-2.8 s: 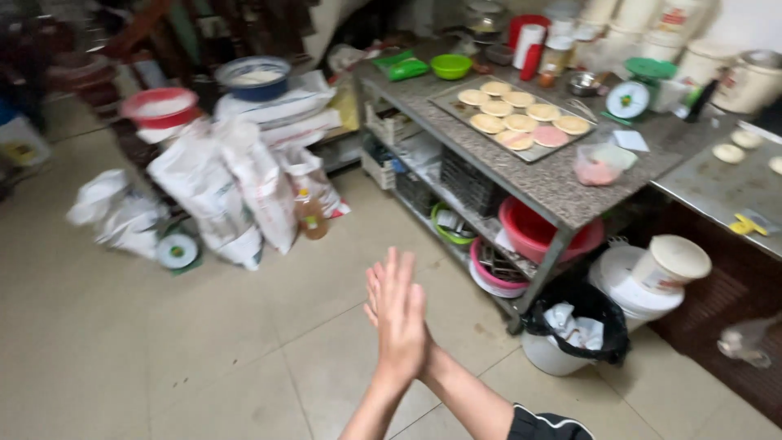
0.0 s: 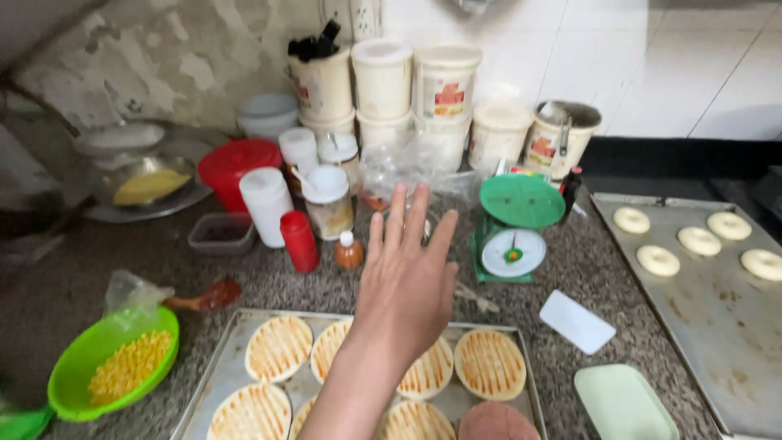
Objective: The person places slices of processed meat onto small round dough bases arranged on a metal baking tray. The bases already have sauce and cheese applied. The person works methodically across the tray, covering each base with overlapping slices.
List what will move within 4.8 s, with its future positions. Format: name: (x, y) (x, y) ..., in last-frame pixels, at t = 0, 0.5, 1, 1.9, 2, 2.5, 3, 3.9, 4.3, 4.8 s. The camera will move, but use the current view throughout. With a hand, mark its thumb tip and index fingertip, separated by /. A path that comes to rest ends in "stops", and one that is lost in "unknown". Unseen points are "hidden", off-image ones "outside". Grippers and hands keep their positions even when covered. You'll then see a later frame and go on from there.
left hand: (448, 267)/(450, 216) (458, 267)/(464, 211) (472, 321)/(475, 265) outside outside outside outside outside outside outside

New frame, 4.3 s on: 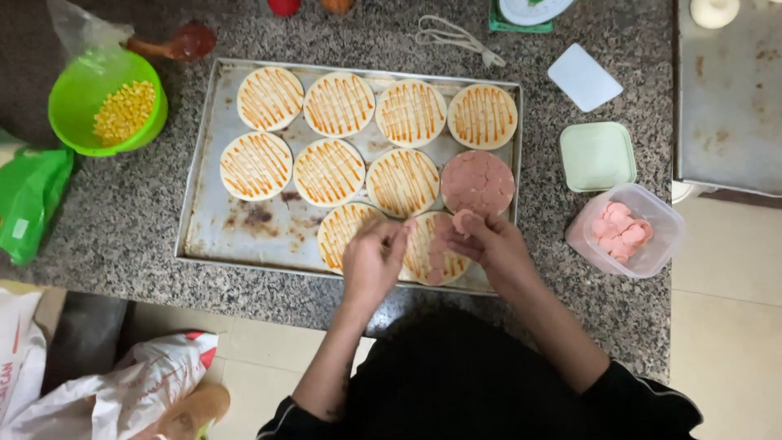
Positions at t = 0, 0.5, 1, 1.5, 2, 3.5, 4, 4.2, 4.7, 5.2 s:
stack of pink meat slices: (466, 222) (486, 227) (481, 229) (455, 232) (448, 233) (456, 232) (443, 238) (441, 238) (452, 232) (451, 234)
left hand: (408, 234)/(406, 236) (433, 224)/(428, 227) (426, 224)/(416, 225) (450, 229)/(449, 217) (441, 232)/(444, 223) (419, 226)/(412, 229) (434, 240)/(430, 228) (433, 240)/(429, 227) (397, 232)/(393, 237) (405, 243)/(395, 248)
right hand: (462, 215)/(458, 223) (485, 218)/(479, 220) (481, 221)/(474, 224) (458, 222)/(450, 225) (451, 218)/(440, 222) (458, 220)/(454, 224) (439, 219)/(436, 229) (438, 221)/(433, 230) (452, 217)/(449, 224) (450, 225)/(446, 228)

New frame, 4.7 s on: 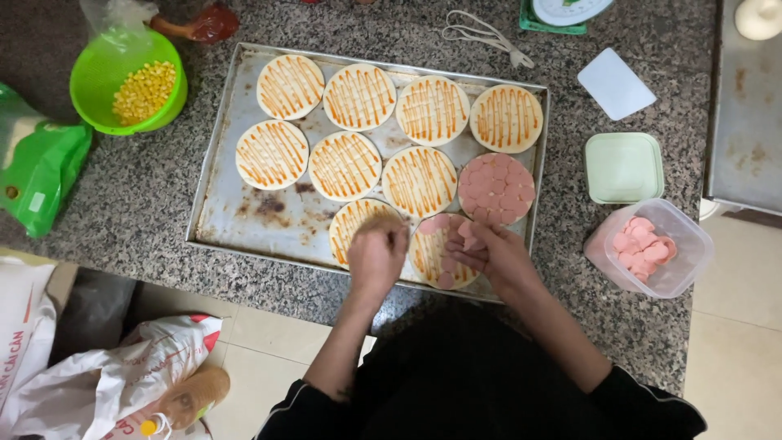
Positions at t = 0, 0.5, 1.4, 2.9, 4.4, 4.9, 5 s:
stack of pink meat slices: (468, 233) (466, 236) (453, 261) (446, 261) (454, 270) (478, 262) (478, 261)
left hand: (411, 230)/(406, 235) (417, 241)/(407, 246) (405, 247)/(402, 249) (445, 262)/(441, 255) (440, 275)/(433, 273) (435, 280)/(430, 285) (433, 278)/(425, 287)
right hand: (469, 219)/(465, 225) (466, 227)/(461, 229) (450, 247)/(442, 253) (449, 252)/(441, 252) (455, 263)/(445, 262) (474, 257)/(464, 252) (473, 259)/(466, 250)

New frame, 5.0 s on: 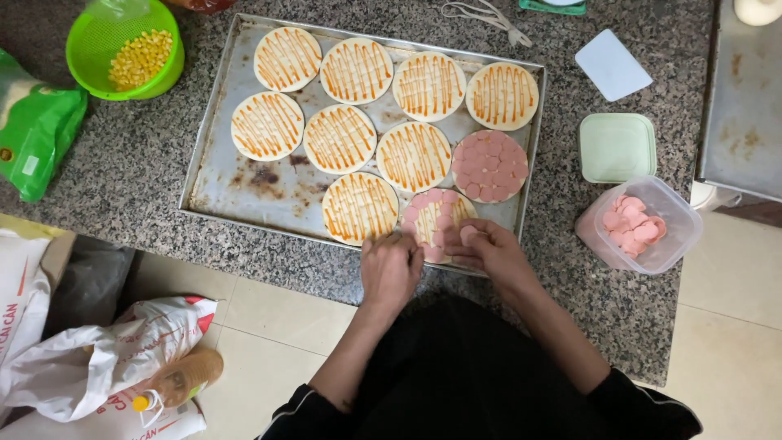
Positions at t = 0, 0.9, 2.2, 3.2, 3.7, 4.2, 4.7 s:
left hand: (425, 252)/(416, 260) (424, 210)/(424, 207) (419, 211)/(414, 219) (425, 216)/(414, 221) (471, 242)/(459, 248) (496, 256)/(488, 255) (597, 230)/(595, 222)
right hand: (464, 232)/(458, 225) (466, 227)/(461, 216) (469, 214)/(460, 214) (512, 210)/(501, 210) (626, 229)/(611, 212) (627, 215)/(609, 204) (657, 219)/(648, 213)

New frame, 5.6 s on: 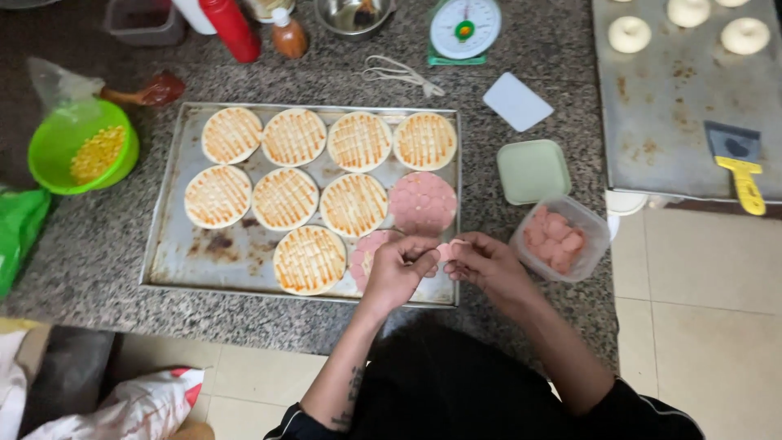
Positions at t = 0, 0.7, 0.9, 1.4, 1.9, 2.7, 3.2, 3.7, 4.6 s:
stack of pink meat slices: (450, 251) (414, 279) (413, 280) (406, 270) (398, 259) (410, 254) (399, 253) (388, 253) (407, 265)
left hand: (437, 254)/(439, 244) (370, 280)/(369, 286) (372, 277)/(364, 285) (390, 275)/(386, 266) (379, 272)/(375, 270) (366, 255)/(360, 256) (390, 265)/(379, 250) (385, 259)/(383, 264) (364, 268)/(357, 269)
right hand: (455, 249)/(449, 248) (406, 258)/(405, 262) (410, 255)/(407, 262) (408, 245)/(402, 252) (388, 246)/(388, 252) (408, 239)/(401, 246) (398, 233)/(394, 242) (376, 228)/(374, 236) (400, 252)/(400, 254)

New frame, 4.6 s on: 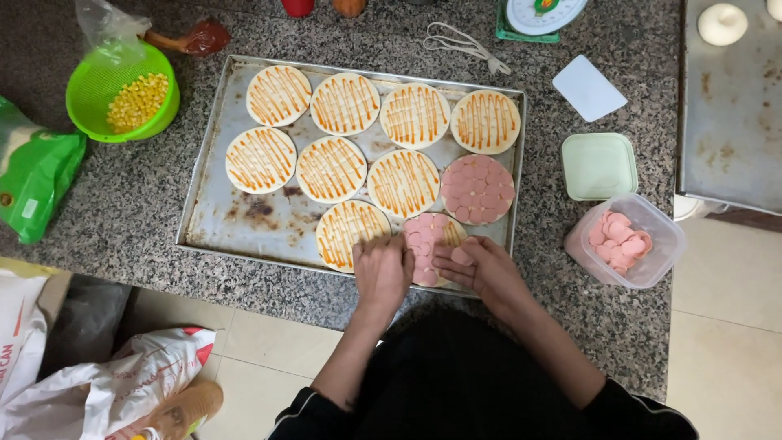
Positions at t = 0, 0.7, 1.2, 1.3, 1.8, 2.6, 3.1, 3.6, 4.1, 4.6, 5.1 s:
stack of pink meat slices: (463, 254) (487, 253) (504, 243) (503, 242) (498, 246) (491, 251) (493, 260) (505, 245) (502, 248) (487, 258) (493, 254)
left hand: (412, 252)/(404, 252) (487, 259)/(483, 254) (462, 232)/(457, 234) (456, 230)/(450, 231) (452, 226)/(442, 225) (490, 250)/(489, 240) (493, 253)/(491, 249) (465, 241)/(462, 242) (463, 234)/(457, 234) (482, 252)/(476, 248) (463, 247)/(456, 246)
right hand: (459, 241)/(454, 242) (484, 249)/(472, 241) (504, 239)/(491, 238) (504, 239)/(493, 238) (501, 236)/(491, 240) (493, 238)/(484, 246) (489, 241)/(480, 253) (504, 230)/(493, 244) (502, 235)/(494, 244) (481, 262)/(476, 250) (497, 253)/(489, 245)

